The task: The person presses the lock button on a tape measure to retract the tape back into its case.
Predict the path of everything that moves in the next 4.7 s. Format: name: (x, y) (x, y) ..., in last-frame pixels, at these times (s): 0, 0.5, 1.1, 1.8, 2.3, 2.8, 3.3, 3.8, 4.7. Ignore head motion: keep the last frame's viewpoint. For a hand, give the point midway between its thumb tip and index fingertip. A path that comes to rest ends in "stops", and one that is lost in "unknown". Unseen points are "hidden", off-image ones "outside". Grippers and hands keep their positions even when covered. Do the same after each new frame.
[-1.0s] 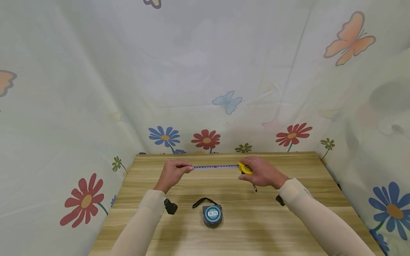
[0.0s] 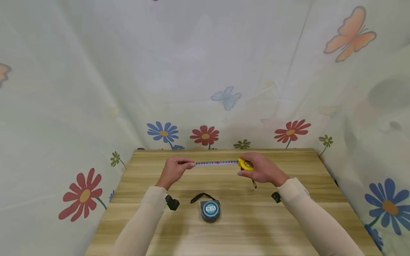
right hand: (233, 166) (232, 163) (231, 161) (230, 161) (229, 161) (228, 161) (227, 162) stops

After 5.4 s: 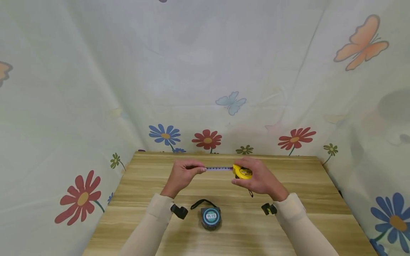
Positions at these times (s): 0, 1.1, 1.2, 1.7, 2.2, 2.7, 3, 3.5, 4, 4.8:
yellow tape measure: (242, 172) (241, 174) (240, 174) (239, 175) (239, 175) (238, 175) (238, 176) (236, 177) (234, 178) (233, 179)
left hand: (202, 167) (205, 169) (204, 169) (205, 169) (206, 169) (207, 170) (207, 171) (209, 172) (210, 172) (212, 173)
right hand: (227, 172) (225, 174) (225, 175) (224, 175) (224, 176) (222, 176) (222, 177) (220, 178) (219, 178) (218, 180)

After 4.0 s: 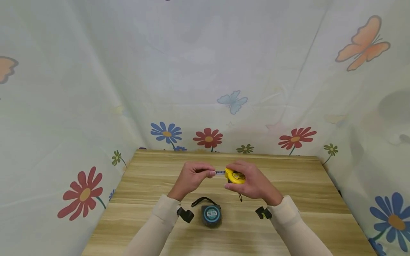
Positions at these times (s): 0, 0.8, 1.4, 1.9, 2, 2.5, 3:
yellow tape measure: (235, 176) (234, 177) (233, 178) (230, 181) (230, 181) (236, 183) (242, 181)
left hand: (211, 170) (213, 171) (215, 172) (216, 174) (216, 174) (221, 176) (227, 175)
right hand: (220, 176) (219, 178) (218, 179) (214, 183) (214, 183) (221, 184) (230, 181)

